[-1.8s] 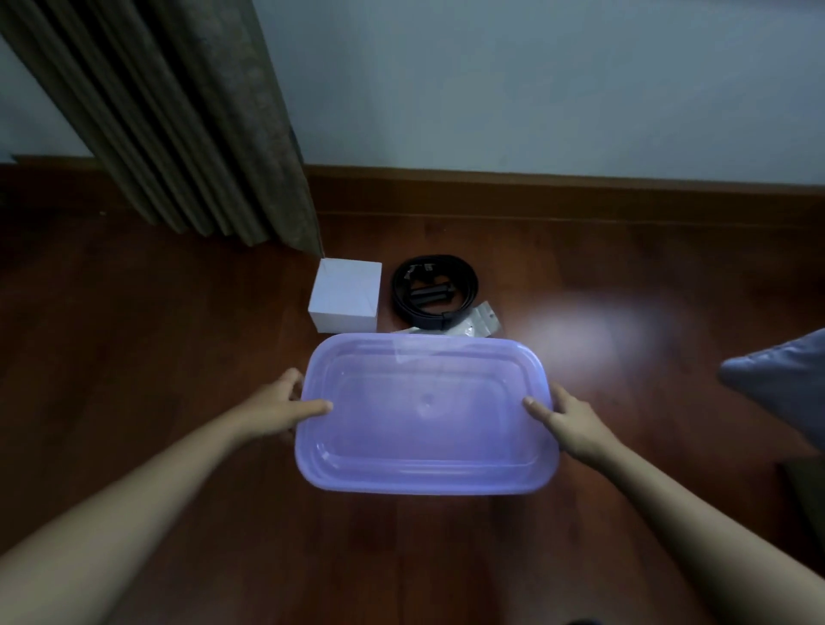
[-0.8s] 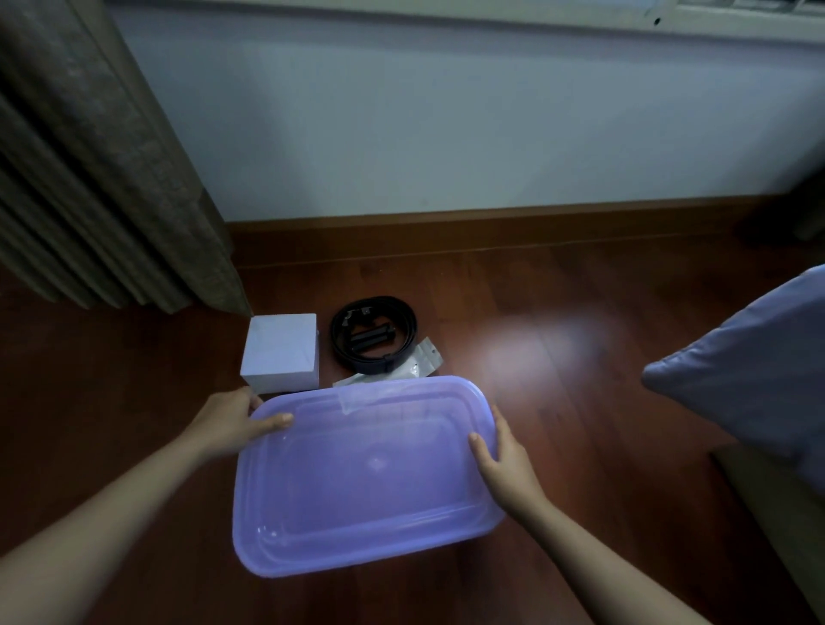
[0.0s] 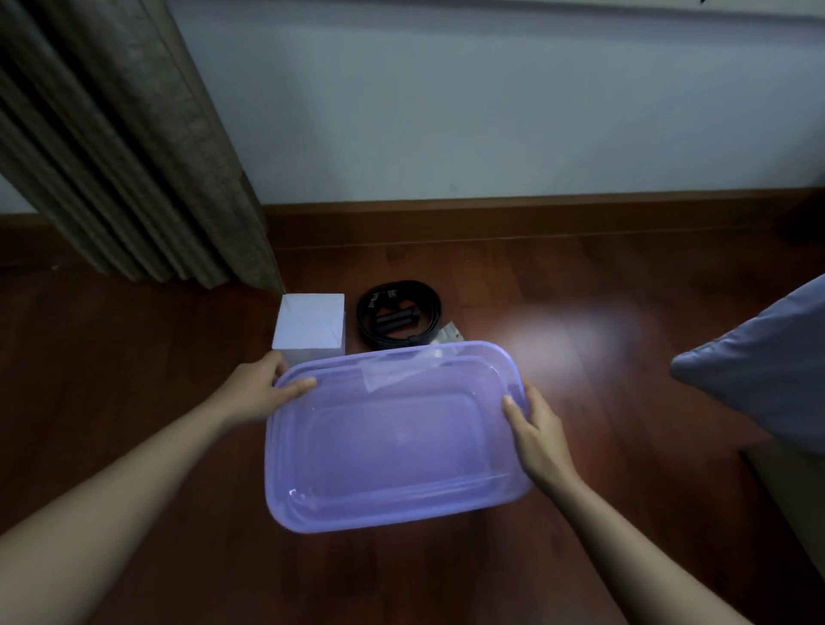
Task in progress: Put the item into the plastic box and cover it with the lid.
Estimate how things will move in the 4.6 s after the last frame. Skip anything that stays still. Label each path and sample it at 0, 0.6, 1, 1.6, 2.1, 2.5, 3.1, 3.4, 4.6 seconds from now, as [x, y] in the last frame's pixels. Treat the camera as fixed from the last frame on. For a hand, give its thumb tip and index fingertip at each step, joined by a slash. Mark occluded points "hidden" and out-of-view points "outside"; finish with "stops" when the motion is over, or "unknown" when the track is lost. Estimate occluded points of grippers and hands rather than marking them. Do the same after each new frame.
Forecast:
purple plastic lid: [398, 434] [493, 331] [554, 330] [544, 350] stops
small white cardboard box: [311, 326] [311, 326] [311, 326] [311, 326] [315, 326] [317, 317] [392, 395] [389, 441] [349, 427]
left hand: [314, 367]/[292, 379] [301, 401]/[299, 386] [293, 409]/[298, 381] [304, 353]/[284, 327] [343, 341]/[317, 308] [312, 305]/[294, 295] [336, 351]/[382, 398] [376, 416]/[356, 416] [376, 329]/[369, 310]
right hand: [505, 401]/[510, 379] [586, 390]/[592, 373] [574, 392]/[597, 381] [568, 400]/[598, 417] [508, 427]/[503, 364] [505, 429]/[502, 366] [422, 410]/[439, 357] [407, 463]/[422, 442] [506, 451]/[504, 379]

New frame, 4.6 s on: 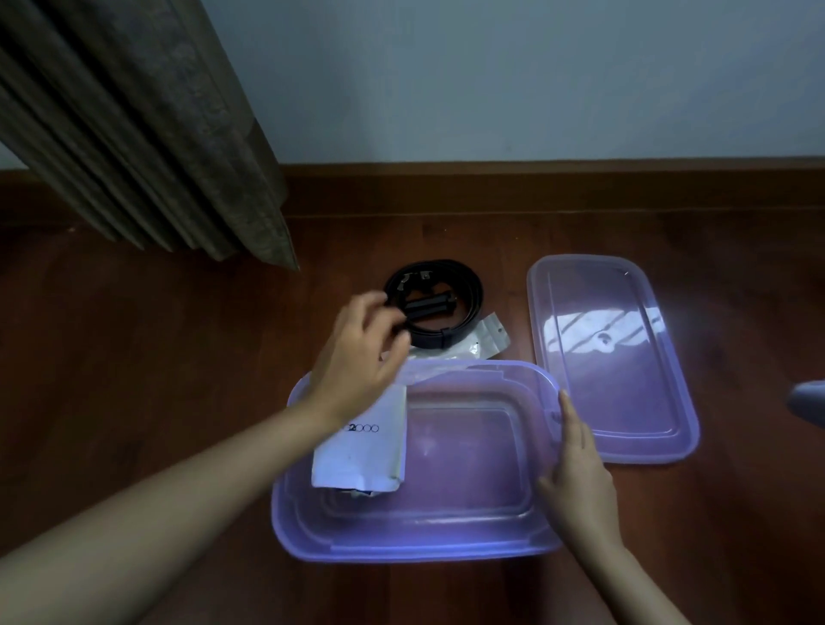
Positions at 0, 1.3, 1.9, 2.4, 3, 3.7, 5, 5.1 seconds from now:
coiled black belt: [434, 303] [484, 411] [477, 457] stops
small black cylindrical item: [429, 307] [429, 307] [429, 307] [448, 294] [478, 458] stops
clear and white plastic packet: [460, 347] [460, 347] [460, 347] [460, 347] [460, 347] [477, 317] [480, 410] [473, 410]
left hand: [402, 325]/[395, 299] [491, 359]/[481, 337] [487, 332]/[480, 331] [446, 300]/[445, 291] [502, 403]/[496, 397] [433, 332]/[453, 310] [428, 428]/[442, 393] [407, 443]/[409, 404]
right hand: [553, 483]/[557, 393] [566, 436]/[554, 396] [567, 432]/[559, 394] [568, 435]/[563, 395] [568, 433]/[563, 393] [566, 433]/[562, 394] [548, 442]/[538, 396] [511, 447]/[491, 405]

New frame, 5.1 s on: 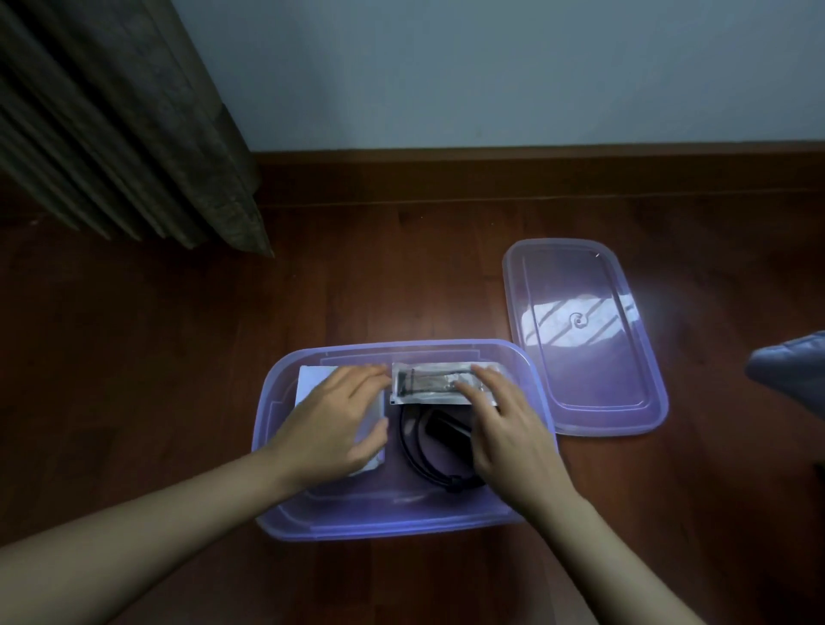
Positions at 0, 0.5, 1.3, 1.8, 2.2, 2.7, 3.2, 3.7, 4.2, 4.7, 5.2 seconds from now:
purple plastic lid: [584, 334] [584, 334] [584, 334] [581, 325] [596, 306] [506, 289] [413, 419] [404, 423] stops
left hand: [385, 419]/[387, 382] [363, 459]/[371, 387] [329, 407]/[307, 349] [326, 404]/[309, 352] [319, 396]/[312, 351] [238, 288]/[292, 298] [285, 372]/[267, 339] [287, 372]/[270, 341] [272, 348]/[300, 374] [273, 349]/[288, 362] [279, 356]/[281, 346]
right hand: [487, 420]/[467, 381] [476, 425]/[452, 380] [590, 393]/[586, 422] [586, 390]/[583, 424] [615, 360]/[618, 362] [627, 365]/[584, 340] [539, 394]/[536, 373] [527, 402]/[523, 380] [534, 355]/[531, 351] [530, 357]/[516, 368] [538, 367]/[519, 364]

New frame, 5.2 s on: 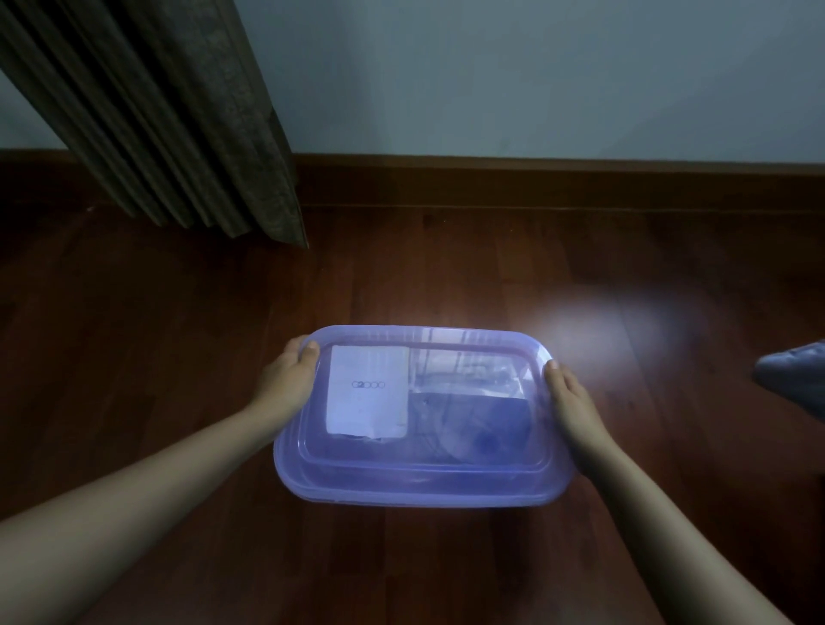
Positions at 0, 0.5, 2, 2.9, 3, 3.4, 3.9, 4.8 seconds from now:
purple plastic box: [424, 421] [424, 421] [422, 419] [391, 403] [341, 379] [56, 319] outside [15, 206]
purple plastic lid: [424, 410] [424, 412] [422, 408] [393, 392] [346, 368] [83, 315] outside [34, 211]
small white cardboard box: [367, 392] [367, 392] [367, 392] [336, 378] [286, 359] outside outside outside
coiled black belt: [474, 423] [474, 423] [474, 423] [439, 402] [387, 371] [97, 299] outside [44, 207]
clear and white plastic packet: [468, 379] [468, 379] [468, 379] [435, 359] [387, 331] [124, 262] outside [77, 190]
left hand: [310, 337]/[311, 330] [309, 345]/[304, 335] [311, 329]/[319, 360] [284, 394]/[276, 409] [237, 385]/[234, 402] outside outside outside/[7, 239]
right hand: [551, 361]/[532, 360] [549, 365]/[550, 357] [533, 337]/[510, 359] [478, 402]/[481, 392] [436, 379]/[440, 368] [174, 286]/[196, 276] [8, 240]/[65, 244] [66, 248]/[124, 228]

